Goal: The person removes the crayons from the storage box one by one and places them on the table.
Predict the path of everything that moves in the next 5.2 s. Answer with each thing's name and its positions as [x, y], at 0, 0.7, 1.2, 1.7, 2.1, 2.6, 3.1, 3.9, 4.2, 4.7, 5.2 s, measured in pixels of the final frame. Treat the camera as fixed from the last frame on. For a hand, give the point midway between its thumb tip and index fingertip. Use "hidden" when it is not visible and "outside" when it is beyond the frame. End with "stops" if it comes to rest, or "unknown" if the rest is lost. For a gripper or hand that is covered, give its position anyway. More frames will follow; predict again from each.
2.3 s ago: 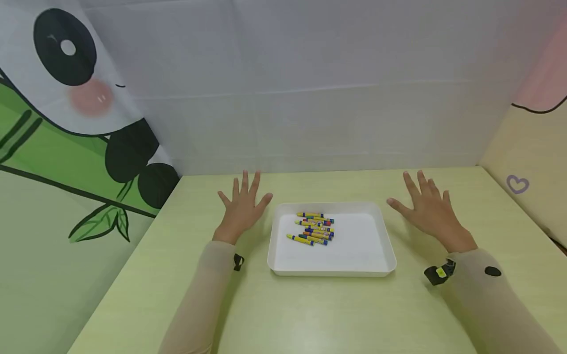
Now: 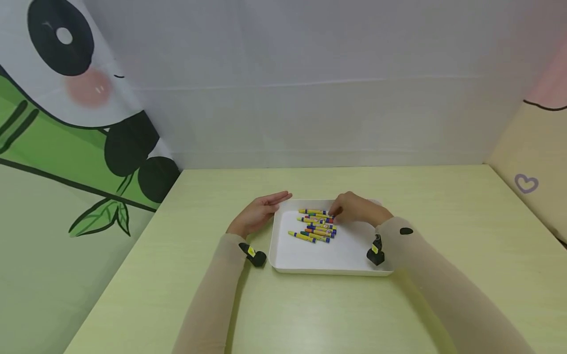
green crayon with yellow wrapper: [322, 216] [328, 213] [354, 191] [391, 189] [402, 203] [403, 206] [401, 210] stops
red crayon with yellow wrapper: [319, 219] [319, 219] [319, 219] [319, 219] [319, 219] [319, 219] [319, 219] [319, 219] [319, 219] [320, 218] [327, 210]
right hand: [323, 218] [330, 215] [356, 198] [389, 198] [400, 211] [400, 215] [396, 201] [338, 204] [325, 215] [321, 222] [331, 214]

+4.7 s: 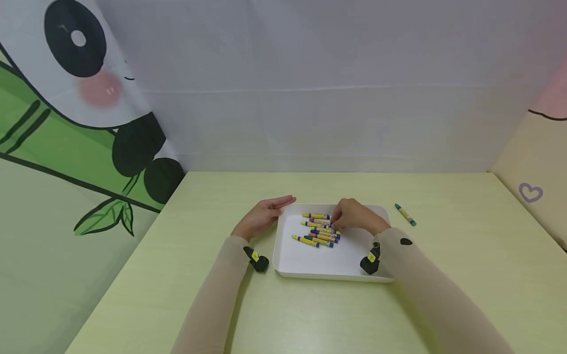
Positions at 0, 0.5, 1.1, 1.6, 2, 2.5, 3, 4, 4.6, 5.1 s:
red crayon with yellow wrapper: [323, 222] [331, 214] [385, 198] [409, 211] [410, 214] stops
dark-ended crayon with yellow wrapper: [315, 226] [315, 226] [315, 226] [315, 226] [315, 226] [315, 226] [315, 226] [314, 226] [335, 210] [386, 201]
right hand: [324, 226] [335, 219] [384, 208] [407, 220] [409, 223] [381, 201] [327, 212] [314, 228] [337, 215] [381, 206]

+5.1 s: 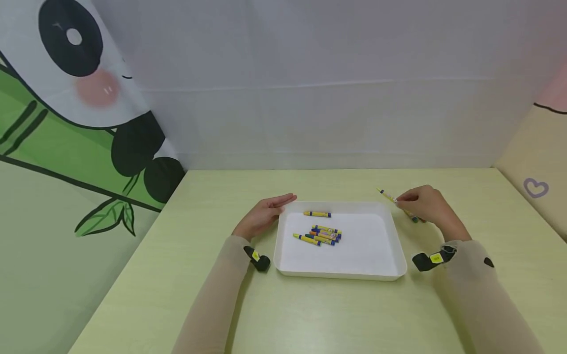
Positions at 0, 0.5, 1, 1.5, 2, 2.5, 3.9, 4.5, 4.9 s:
dark-ended crayon with yellow wrapper: [389, 198] [416, 202] [422, 210] stops
yellow crayon with yellow wrapper: [327, 229] [327, 229] [327, 229] [327, 229] [327, 229] [327, 229] [337, 214] [371, 196] [405, 197]
right hand: [383, 203] [414, 210] [420, 216] [401, 201] [348, 207] [327, 226] [337, 219] [371, 202] [402, 203]

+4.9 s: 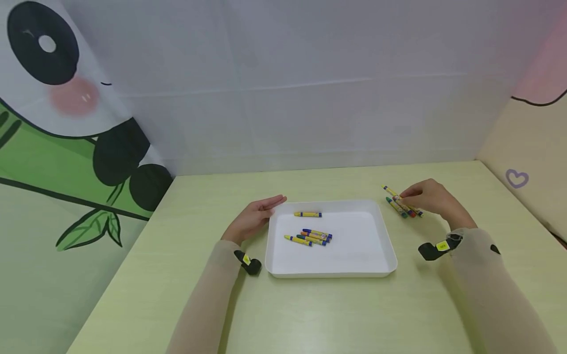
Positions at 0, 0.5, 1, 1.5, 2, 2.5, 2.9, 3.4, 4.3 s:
yellow crayon with yellow wrapper: [392, 194] [413, 201] [418, 206] stops
dark blue crayon with yellow wrapper: [317, 233] [317, 233] [317, 233] [317, 233] [317, 233] [317, 233] [317, 233] [316, 233] [325, 220]
right hand: [390, 199] [411, 207] [416, 212] [410, 204] [365, 197] [328, 217] [319, 229] [315, 235] [326, 223]

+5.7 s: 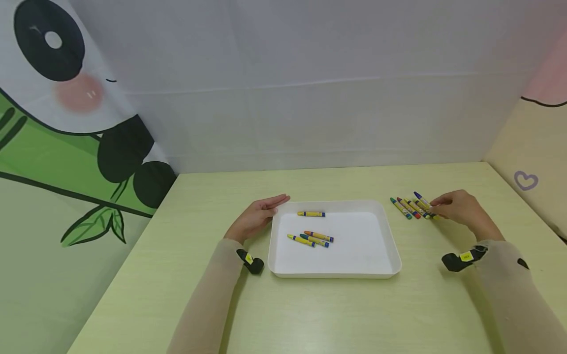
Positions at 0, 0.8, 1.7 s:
right hand: [421, 207] [428, 211] [351, 203]

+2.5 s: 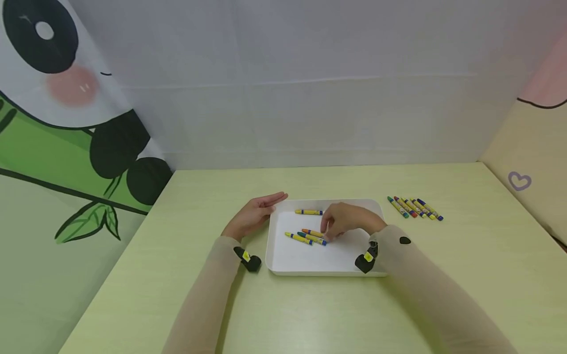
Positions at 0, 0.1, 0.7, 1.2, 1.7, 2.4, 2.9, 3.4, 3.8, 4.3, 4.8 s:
orange crayon with yellow wrapper: [315, 233] [316, 233] [319, 231] [333, 215] [366, 198] [417, 195] [434, 204] [435, 206] [435, 201] stops
right hand: [317, 235] [318, 236] [320, 232] [334, 219] [365, 204] [414, 202] [433, 211] [431, 208] [401, 194] [344, 202] [314, 231]

